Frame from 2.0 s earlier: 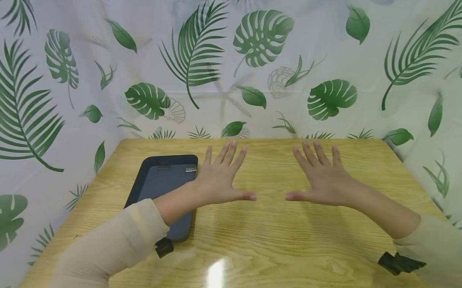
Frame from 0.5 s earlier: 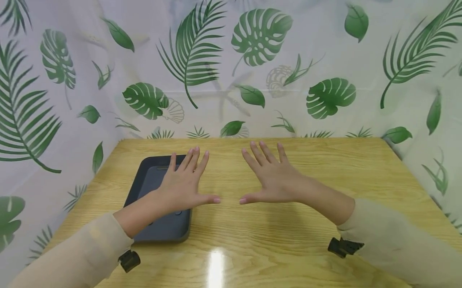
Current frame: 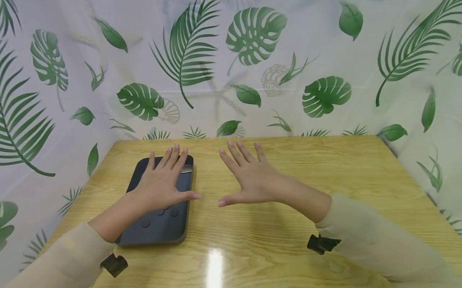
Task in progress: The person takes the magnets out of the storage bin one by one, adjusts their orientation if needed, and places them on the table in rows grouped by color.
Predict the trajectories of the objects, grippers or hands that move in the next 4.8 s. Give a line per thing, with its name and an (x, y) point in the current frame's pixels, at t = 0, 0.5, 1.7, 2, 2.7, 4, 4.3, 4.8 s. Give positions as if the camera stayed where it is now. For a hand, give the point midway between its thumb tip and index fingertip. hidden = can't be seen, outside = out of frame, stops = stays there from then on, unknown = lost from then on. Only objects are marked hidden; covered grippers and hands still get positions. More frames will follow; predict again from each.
left hand: (204, 168) (187, 174) (164, 197) (161, 200) (152, 204) (143, 211) stops
right hand: (227, 171) (217, 173) (194, 196) (196, 199) (195, 207) unknown

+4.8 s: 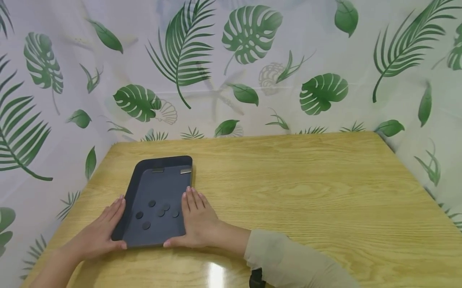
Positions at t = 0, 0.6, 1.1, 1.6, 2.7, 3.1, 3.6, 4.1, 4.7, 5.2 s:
dark gray storage bin: (157, 199) (162, 197) (167, 195) (173, 193) (187, 192) (192, 190) (199, 188) (207, 187) (215, 185) (224, 184)
round black magnet: (147, 226) (151, 223) (157, 220) (163, 218) (176, 216) (182, 214) (189, 212) (195, 212) (205, 209) (213, 208)
round black magnet: (139, 215) (144, 213) (149, 210) (155, 207) (169, 206) (175, 204) (181, 202) (187, 201) (196, 199) (204, 198)
left hand: (144, 214) (150, 213) (155, 210) (161, 208) (174, 206) (180, 205) unknown

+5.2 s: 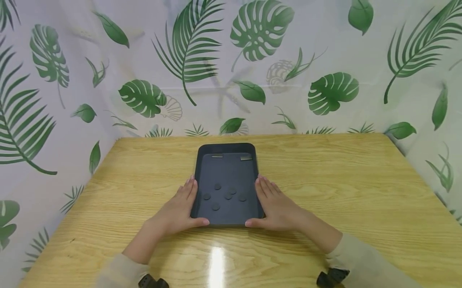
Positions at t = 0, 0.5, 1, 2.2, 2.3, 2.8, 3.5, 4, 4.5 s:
dark gray storage bin: (228, 184) (236, 183) (246, 183) (264, 186) (264, 187) stops
round black magnet: (217, 207) (225, 206) (234, 207) (253, 211) (253, 211) stops
round black magnet: (208, 197) (215, 196) (225, 196) (242, 200) (242, 200) (240, 204) stops

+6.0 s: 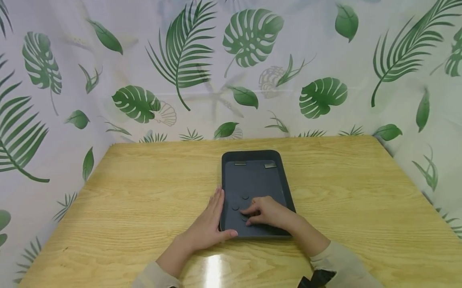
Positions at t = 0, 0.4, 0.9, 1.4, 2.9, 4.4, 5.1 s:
round black magnet: (245, 218) (245, 219) (245, 219) (249, 212) (294, 168) (302, 169) hidden
right hand: (249, 212) (250, 214) (249, 216) (254, 209) (295, 170) (302, 168) (301, 165)

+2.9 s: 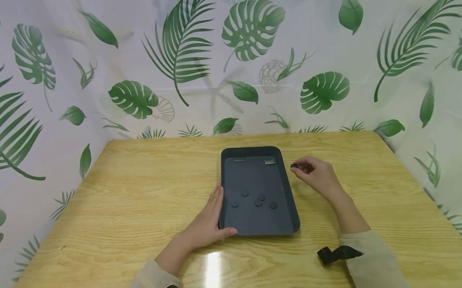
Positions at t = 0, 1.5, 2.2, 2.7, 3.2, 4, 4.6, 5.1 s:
right hand: (295, 167) (302, 165) (302, 162) (298, 159) (290, 163) (274, 165) (256, 178) (242, 190)

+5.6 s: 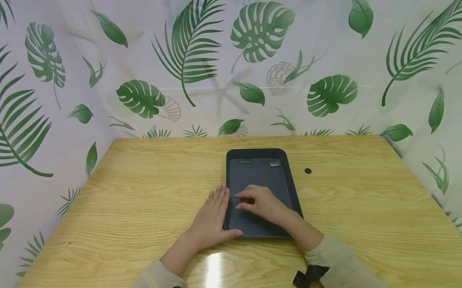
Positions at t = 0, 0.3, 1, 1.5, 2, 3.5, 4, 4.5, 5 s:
round black magnet: (240, 205) (240, 205) (240, 208) (240, 210) (242, 214) (251, 200) (259, 194) (274, 185) (290, 173)
right hand: (243, 198) (242, 200) (243, 204) (245, 207) (246, 209) (256, 196) (264, 191) (276, 183) (292, 172)

